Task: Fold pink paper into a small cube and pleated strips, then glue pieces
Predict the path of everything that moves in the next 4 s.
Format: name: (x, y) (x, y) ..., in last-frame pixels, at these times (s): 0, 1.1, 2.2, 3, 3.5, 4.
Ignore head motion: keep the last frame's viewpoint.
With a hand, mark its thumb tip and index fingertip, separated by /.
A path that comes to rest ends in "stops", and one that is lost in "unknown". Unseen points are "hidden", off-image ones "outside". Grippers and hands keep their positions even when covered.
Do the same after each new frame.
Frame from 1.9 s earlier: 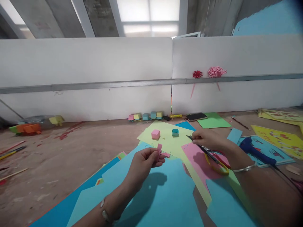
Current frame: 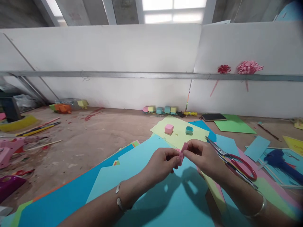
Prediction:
small pink paper strip: (182, 154) (176, 149) (176, 148) (175, 153) (178, 154) (177, 151)
left hand: (182, 157)/(183, 165) (184, 151)/(178, 157) (180, 153)/(177, 154) (188, 162)/(177, 157) (183, 164)/(180, 159) (178, 161)/(173, 154)
right hand: (183, 150)/(183, 154) (183, 155)/(177, 158) (182, 154)/(178, 157) (181, 157)/(179, 163) (182, 157)/(180, 157) (181, 154)/(180, 146)

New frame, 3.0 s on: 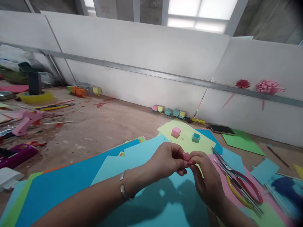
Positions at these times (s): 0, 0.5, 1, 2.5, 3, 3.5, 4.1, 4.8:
left hand: (201, 169)/(188, 162) (195, 170)/(192, 164) (188, 165)/(184, 158) (197, 163)/(188, 162) (193, 155)/(187, 154) (192, 158)/(191, 158) (195, 153)/(191, 151) (192, 150)/(187, 152)
right hand: (192, 163)/(190, 168) (193, 163)/(191, 162) (191, 159)/(192, 152) (193, 165)/(187, 169) unknown

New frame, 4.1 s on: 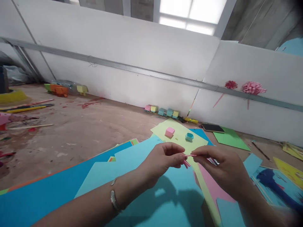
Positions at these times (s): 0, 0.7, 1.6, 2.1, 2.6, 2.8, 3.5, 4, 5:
small pink paper strip: (187, 156) (181, 158) (185, 162) (183, 161) (179, 162) (177, 161) (177, 159) (178, 158) (181, 154)
left hand: (190, 155)/(186, 152) (187, 152)/(181, 153) (193, 157)/(185, 161) (189, 159)/(183, 161) (187, 156)/(181, 152) (185, 156)/(180, 156) (180, 161)/(184, 162) (181, 155)/(181, 150) (186, 149)/(177, 149)
right hand: (195, 154)/(192, 157) (192, 152)/(190, 156) (193, 154)/(189, 156) (189, 157)/(184, 158) (186, 155)/(180, 158) (184, 156)/(179, 160) (182, 159)/(182, 166) (184, 148)/(179, 152) (181, 154)/(178, 148)

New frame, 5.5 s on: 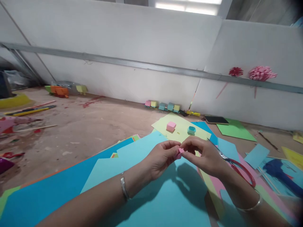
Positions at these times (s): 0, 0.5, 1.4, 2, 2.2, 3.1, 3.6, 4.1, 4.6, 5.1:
small pink paper strip: (180, 153) (182, 162) (183, 149) (180, 144) (183, 149) (180, 150) (180, 150) (179, 149) (178, 148) (180, 150)
left hand: (186, 147)/(181, 146) (167, 147)/(173, 144) (185, 155)/(183, 152) (182, 150)/(182, 153) (181, 153)/(183, 156) (178, 153)/(181, 158) (179, 153)/(180, 158) (179, 152)/(181, 157) (177, 152)/(180, 156) (180, 154)/(181, 159)
right hand: (182, 150)/(182, 153) (185, 162)/(185, 163) (185, 149)/(188, 153) (185, 146)/(182, 143) (185, 146)/(182, 146) (186, 148)/(184, 151) (187, 150)/(186, 155) (185, 147)/(186, 159) (184, 150)/(180, 157) (186, 151)/(183, 156)

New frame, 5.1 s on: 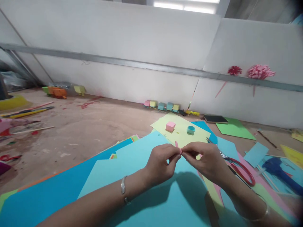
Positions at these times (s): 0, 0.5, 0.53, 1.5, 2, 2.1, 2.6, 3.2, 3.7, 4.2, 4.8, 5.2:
small pink paper strip: (179, 149) (182, 152) (182, 152) (181, 149) (179, 141) (177, 140) (179, 141) (182, 150) (184, 152) (183, 152) (184, 153) (183, 150)
left hand: (179, 154)/(181, 159) (183, 157)/(183, 165) (183, 158)/(182, 165) (184, 152)/(181, 156) (179, 141)/(179, 143) (178, 140)/(176, 142) (182, 143)/(178, 148) (182, 153)/(181, 156) (180, 156)/(181, 160) (182, 154)/(180, 158) (184, 154)/(183, 159) (181, 153)/(180, 158)
right hand: (185, 151)/(182, 156) (185, 156)/(187, 162) (185, 157)/(188, 162) (183, 150)/(188, 161) (184, 142)/(182, 147) (182, 146)/(180, 151) (184, 141)/(181, 146) (186, 146)/(183, 150) (187, 150)/(186, 156) (188, 147)/(188, 159) (190, 149)/(186, 153) (189, 146)/(185, 151)

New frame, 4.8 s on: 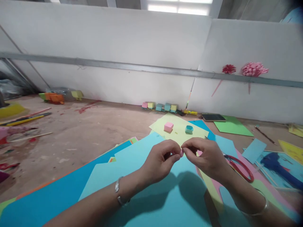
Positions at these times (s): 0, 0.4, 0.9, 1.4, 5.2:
right hand: (186, 148)/(183, 153) (185, 145)/(181, 150) (185, 147)/(180, 151) (185, 148)/(181, 153) (197, 141)/(192, 135)

